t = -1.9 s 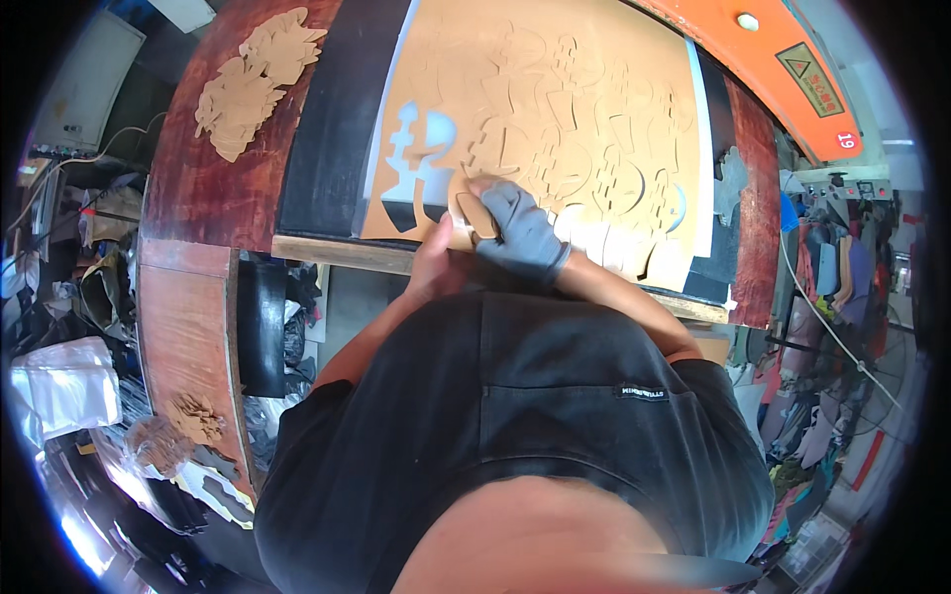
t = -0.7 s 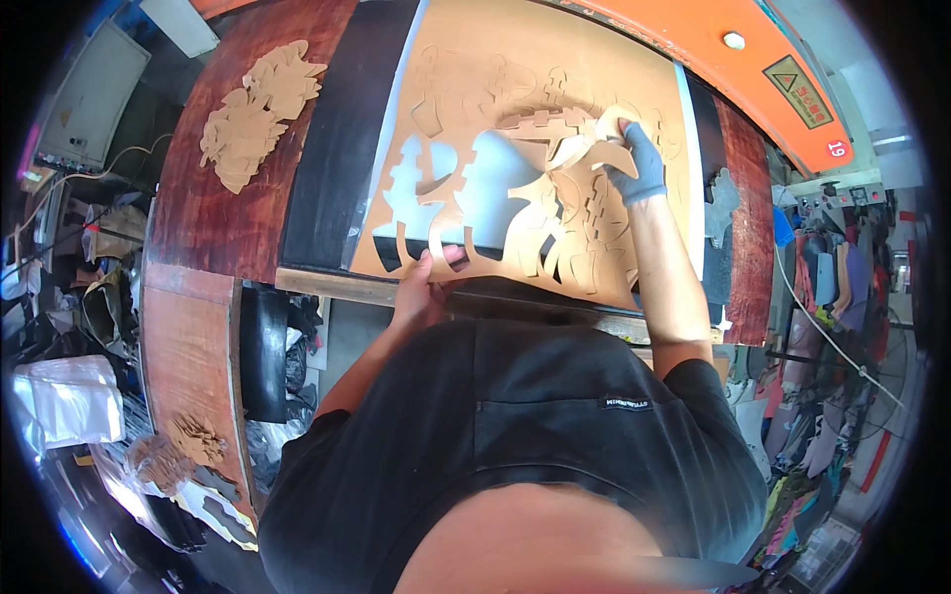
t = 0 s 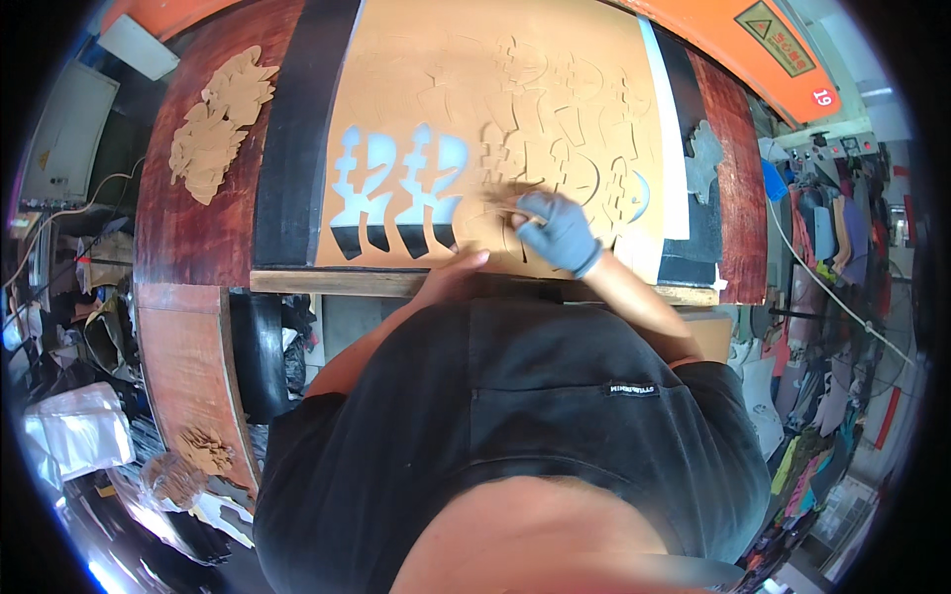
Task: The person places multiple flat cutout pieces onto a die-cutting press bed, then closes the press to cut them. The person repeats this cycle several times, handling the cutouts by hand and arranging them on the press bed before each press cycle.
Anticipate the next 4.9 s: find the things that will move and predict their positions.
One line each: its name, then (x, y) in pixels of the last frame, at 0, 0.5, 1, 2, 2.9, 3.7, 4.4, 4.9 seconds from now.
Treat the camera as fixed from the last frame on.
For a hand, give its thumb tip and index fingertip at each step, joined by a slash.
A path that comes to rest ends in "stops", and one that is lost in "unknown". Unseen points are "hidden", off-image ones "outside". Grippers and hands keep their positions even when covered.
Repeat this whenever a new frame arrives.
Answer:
bunch of tan leather cutouts: (508, 200) (497, 212) (503, 220) (600, 85) (555, 220) (614, 167) (711, 133) (616, 222)
left hand: (481, 248)/(498, 243) (487, 235)/(505, 238) (482, 231)/(503, 229) (468, 246)/(493, 238) (532, 242)/(545, 238) (532, 247)/(551, 247) (530, 253)/(544, 245) (574, 250)/(588, 230)
right hand: (520, 216)/(516, 197) (499, 254)/(505, 196) (502, 249)/(497, 214) (641, 84)/(635, 77) (550, 265)/(559, 216) (640, 157)/(633, 156) (710, 157)/(709, 141) (624, 243)/(626, 227)

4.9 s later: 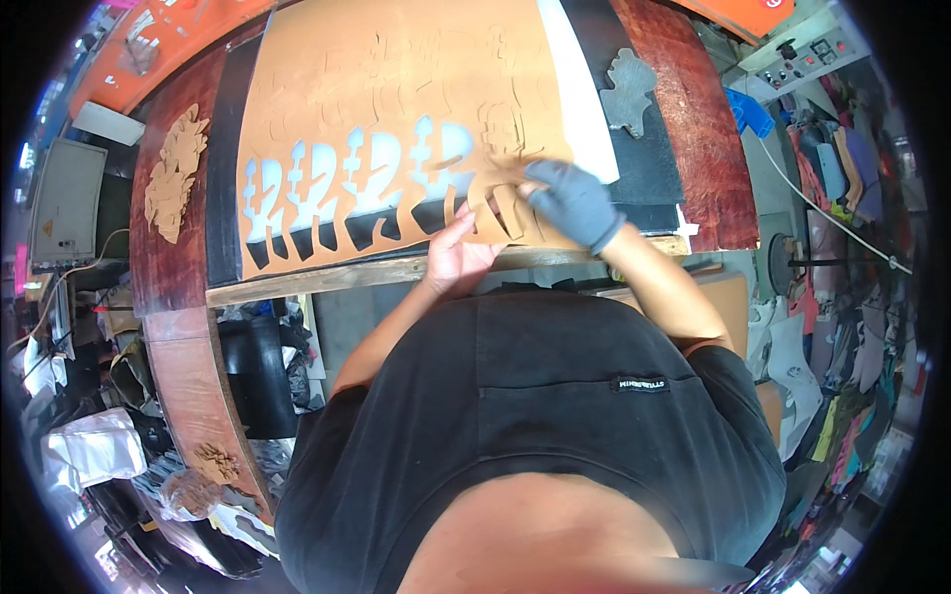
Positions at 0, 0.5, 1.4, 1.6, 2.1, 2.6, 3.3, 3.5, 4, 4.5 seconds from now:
large tan leather sheet: (401, 113) (406, 103) (392, 98) (392, 98) (392, 98) (392, 98) (386, 106) (403, 106) (407, 112) (426, 117)
bunch of tan leather cutouts: (508, 175) (517, 161) (609, 107) (528, 118) (453, 210) (221, 229) (186, 272) (179, 274) (169, 276) (169, 276)
left hand: (468, 217)/(486, 193) (474, 216)/(493, 200) (529, 111)/(553, 124) (499, 115)/(528, 110) (449, 209)/(482, 194) (265, 239)/(259, 210) (182, 276)/(189, 272) (170, 281)/(163, 284) (263, 192)/(267, 191) (275, 154)/(289, 154)
right hand: (522, 197)/(523, 179) (528, 169)/(518, 157) (608, 139)/(593, 105) (533, 219)/(529, 162) (470, 178)/(454, 166) (244, 209)/(243, 194) (351, 191)/(351, 170) (419, 172)/(431, 142) (504, 172)/(515, 145) (389, 137)/(392, 106)

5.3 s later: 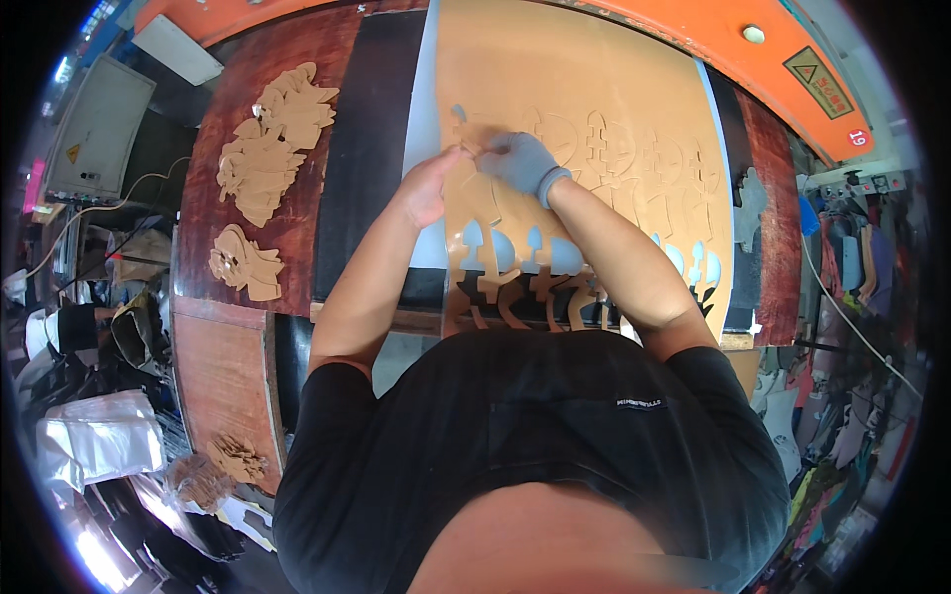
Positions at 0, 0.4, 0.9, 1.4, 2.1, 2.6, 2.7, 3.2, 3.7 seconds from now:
bunch of tan leather cutouts: (478, 153) (498, 162) (490, 163) (514, 172) (543, 147) (578, 150) (586, 146) (759, 135) (567, 163)
left hand: (456, 147)/(475, 153) (455, 148)/(463, 148) (482, 154)/(476, 147) (476, 161)/(470, 131) (502, 149)/(483, 144) (480, 160)/(479, 174) (480, 158)/(478, 174) (490, 159)/(473, 175) (516, 152)/(511, 166)
right hand: (473, 162)/(484, 153) (493, 144)/(491, 148) (489, 165)/(487, 162) (511, 144)/(508, 148) (541, 142)/(533, 141) (566, 140)/(564, 142) (590, 132)/(588, 134) (751, 116)/(742, 118) (561, 182)/(564, 185)

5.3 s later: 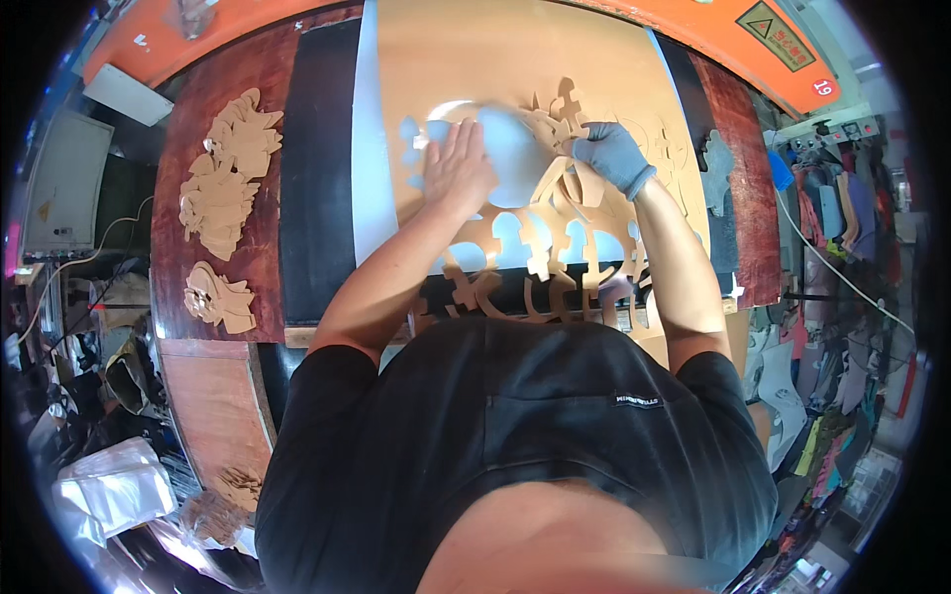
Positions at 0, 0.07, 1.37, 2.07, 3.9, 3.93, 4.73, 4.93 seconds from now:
large tan leather sheet: (535, 156) (536, 157) (543, 146) (539, 141) (564, 149) stops
bunch of tan leather cutouts: (571, 146) (569, 143) (564, 138) (601, 141) (787, 216) (790, 215) (637, 158) (638, 155)
left hand: (486, 160)/(474, 125) (486, 160)/(474, 126) (554, 141)/(556, 146) (545, 139)/(540, 110) (601, 218)/(607, 183) (603, 210)/(604, 175) (611, 152)/(609, 154) (612, 146)/(615, 148)
right hand: (554, 145)/(556, 147) (570, 144)/(570, 146) (564, 162)/(573, 162) (596, 141)/(595, 145) (785, 227)/(782, 220) (783, 223)/(782, 218) (632, 162)/(637, 172) (634, 166)/(636, 171)

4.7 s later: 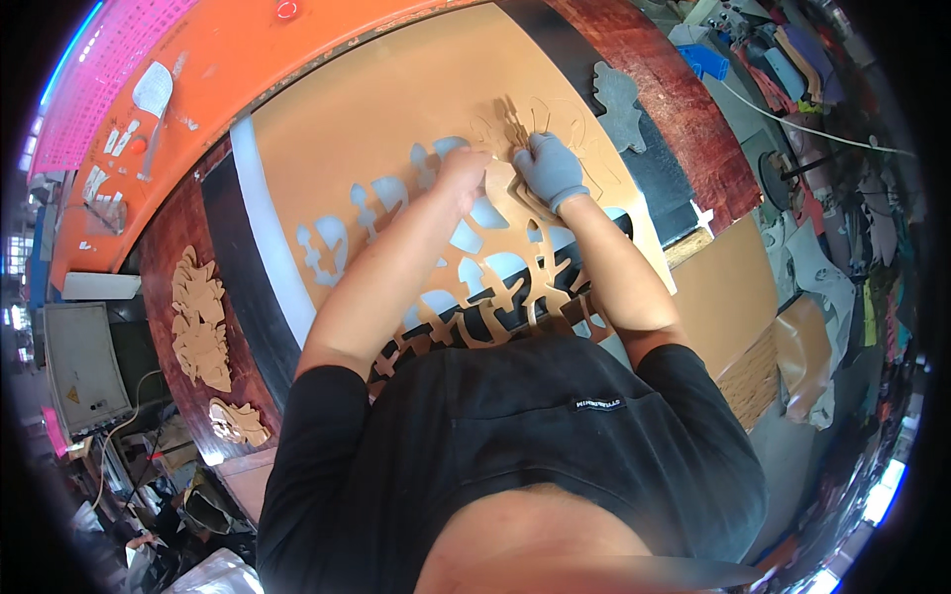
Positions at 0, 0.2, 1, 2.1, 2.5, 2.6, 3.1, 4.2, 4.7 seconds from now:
large tan leather sheet: (438, 171) (440, 170) (436, 171) (446, 167) (448, 156) (446, 153) (447, 153) (459, 158) (420, 199)
bunch of tan leather cutouts: (520, 143) (519, 139) (535, 137) (589, 114) (588, 98) (579, 110) (575, 105) (719, 150) (496, 182)
left hand: (491, 151)/(494, 153) (485, 147)/(494, 145) (475, 154)/(459, 127) (539, 132)/(537, 138) (545, 133)/(545, 135) (546, 131)/(546, 133) (551, 118)/(554, 125) (542, 140)/(536, 111) (479, 155)/(509, 153)
right hand: (515, 149)/(529, 155) (518, 153)/(527, 155) (531, 142)/(538, 147) (568, 131)/(576, 134) (588, 117)/(593, 126) (571, 129)/(580, 132) (557, 140)/(574, 140) (741, 146)/(724, 144) (552, 198)/(547, 167)

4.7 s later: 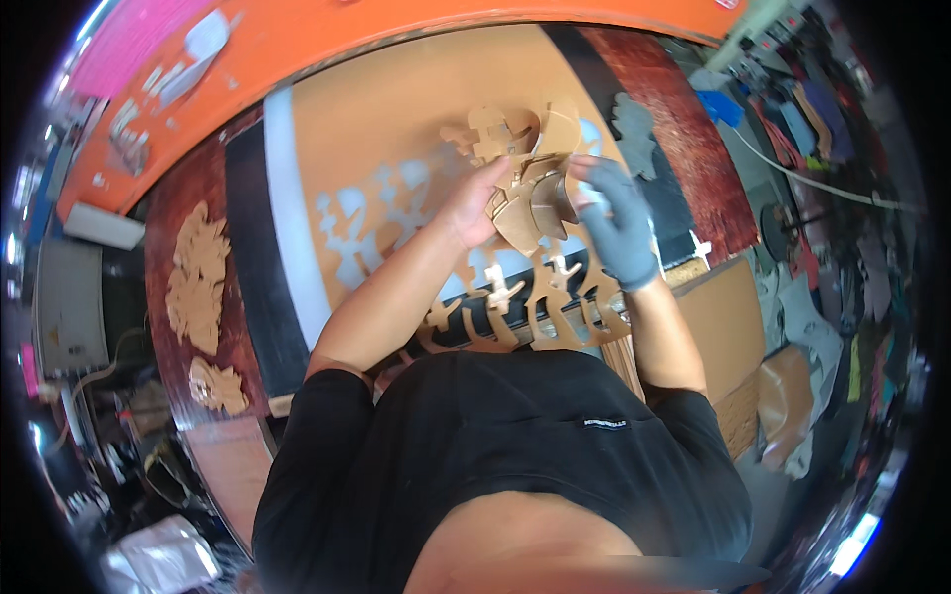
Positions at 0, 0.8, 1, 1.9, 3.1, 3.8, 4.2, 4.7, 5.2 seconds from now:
large tan leather sheet: (446, 186) (404, 202) (406, 202) (458, 200) (450, 219) (444, 214) (452, 203) (440, 213) (422, 215)
bunch of tan leather cutouts: (523, 175) (220, 336) (215, 386) stops
grey metal cutting die: (635, 135) (635, 135) (635, 135) (635, 135) (635, 135) (635, 135) (635, 135) (628, 121) (589, 91)
left hand: (508, 153)/(534, 157) (230, 337)/(231, 319) (216, 372)/(221, 360) (373, 372)/(373, 370) (317, 349)/(306, 349) (378, 274)/(357, 247) (377, 272)/(359, 247) (344, 366)/(330, 349) (347, 344)/(328, 322)
right hand: (571, 198)/(570, 170) (396, 248)/(392, 234) (406, 251)/(402, 241) (634, 210)/(638, 211) (642, 253)/(632, 243) (569, 198)/(580, 169) (600, 169)/(615, 147) (614, 128)/(633, 115) (587, 117)/(602, 84)

